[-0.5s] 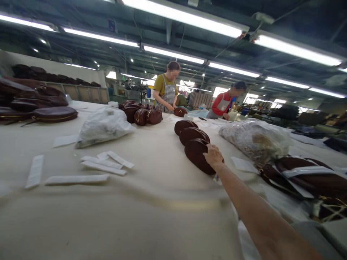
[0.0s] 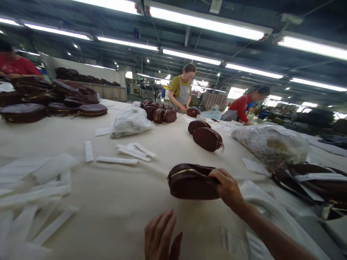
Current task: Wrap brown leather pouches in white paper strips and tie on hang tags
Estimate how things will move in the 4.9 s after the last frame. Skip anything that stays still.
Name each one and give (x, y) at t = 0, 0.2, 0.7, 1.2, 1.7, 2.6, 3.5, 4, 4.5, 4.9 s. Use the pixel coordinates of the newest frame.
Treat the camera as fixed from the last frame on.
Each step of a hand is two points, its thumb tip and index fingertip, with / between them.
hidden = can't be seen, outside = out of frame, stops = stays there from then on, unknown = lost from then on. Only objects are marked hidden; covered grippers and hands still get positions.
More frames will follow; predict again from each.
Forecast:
brown oval leather pouch: (194, 182) (185, 237) (177, 255) (173, 247) (174, 248) (180, 252) outside outside outside outside
left hand: (171, 233)/(174, 221) (167, 233)/(168, 222) outside outside (164, 250)/(161, 236) outside outside outside outside outside
right hand: (210, 179)/(209, 180) (213, 226)/(206, 229) (224, 257)/(213, 241) (188, 259)/(192, 251) (192, 241)/(188, 218) outside outside outside outside outside

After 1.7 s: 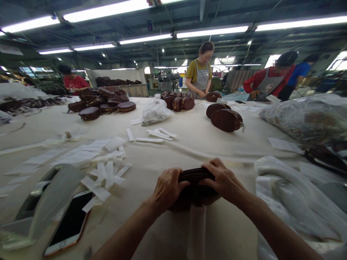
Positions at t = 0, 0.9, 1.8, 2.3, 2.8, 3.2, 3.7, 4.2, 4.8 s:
brown oval leather pouch: (192, 188) (198, 195) (190, 206) (189, 205) (184, 204) (182, 207) stops
left hand: (184, 180)/(182, 173) (193, 195)/(191, 191) (188, 197)/(186, 188) (187, 195)/(186, 189) (184, 193)/(183, 188) (182, 194)/(181, 190) stops
right hand: (203, 178)/(200, 166) (209, 202)/(201, 198) (198, 208)/(198, 197) (197, 203)/(194, 195) (192, 199)/(187, 197) (187, 199)/(184, 196) (189, 202)/(188, 194) (189, 201)/(184, 195) (187, 205)/(183, 205)

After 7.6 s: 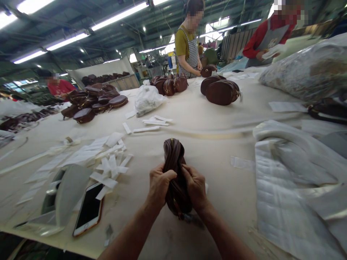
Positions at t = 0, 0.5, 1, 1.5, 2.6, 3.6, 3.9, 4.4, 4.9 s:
brown oval leather pouch: (177, 178) (177, 178) (177, 180) (176, 179) (179, 179) (180, 189) (184, 209) (175, 212) (172, 211)
left hand: (176, 174)/(175, 171) (176, 173)/(175, 170) (176, 175)/(176, 169) (174, 173)/(173, 173) (180, 172)/(178, 171) (182, 180)/(176, 175) (183, 228)/(174, 181) (164, 203)/(172, 204) (160, 211)/(167, 211)
right hand: (182, 167)/(178, 166) (183, 169)/(178, 167) (182, 170)/(177, 169) (180, 169)/(175, 166) (183, 172)/(180, 168) (185, 183)/(179, 176) (192, 197)/(181, 193) (182, 204)/(175, 200) (181, 200)/(176, 206)

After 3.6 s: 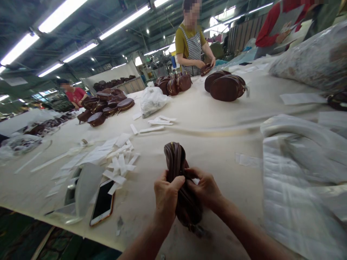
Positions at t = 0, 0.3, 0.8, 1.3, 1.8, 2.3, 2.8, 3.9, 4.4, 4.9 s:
brown oval leather pouch: (182, 186) (187, 204) (176, 206) (175, 206) (175, 207) (176, 207) (173, 203) (199, 185) (198, 187) (197, 190)
left hand: (184, 176)/(179, 172) (185, 221)/(175, 177) (165, 197)/(174, 198) (162, 204)/(170, 205) (163, 201)/(170, 203) (164, 200)/(171, 201) (167, 189)/(172, 193) (191, 172)/(190, 170) unknown
right hand: (187, 179)/(182, 173) (194, 193)/(184, 189) (185, 199)/(177, 195) (183, 196)/(178, 201) (182, 197)/(176, 204) (181, 200)/(175, 207) (177, 207)/(170, 188) unknown

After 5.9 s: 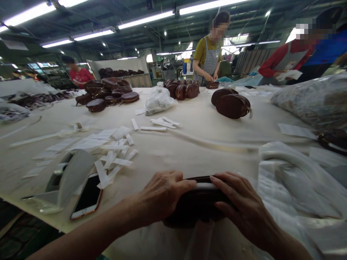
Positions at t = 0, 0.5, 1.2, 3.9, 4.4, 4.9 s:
brown oval leather pouch: (196, 202) (201, 201) (205, 202) hidden hidden (204, 196)
left hand: (183, 192)/(195, 188) (190, 188)/(202, 186) (195, 199)/(199, 187) unknown
right hand: (218, 199)/(212, 180) (228, 180)/(224, 184) (219, 200)/(217, 180) unknown

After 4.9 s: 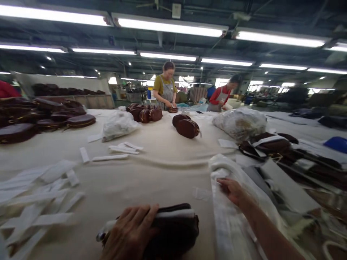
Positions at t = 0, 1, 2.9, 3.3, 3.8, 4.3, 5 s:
short white wrapping paper piece: hidden (156, 213) (155, 186) (150, 185) (147, 190) (154, 188) (152, 204)
left hand: (151, 224)/(158, 207) (162, 236)/(163, 209) (161, 205)/(163, 201) (158, 205)/(160, 200) (158, 206)/(157, 200) (157, 207)/(153, 203) (145, 211)/(149, 204)
right hand: (213, 175)/(213, 174) (157, 210)/(153, 218) unknown

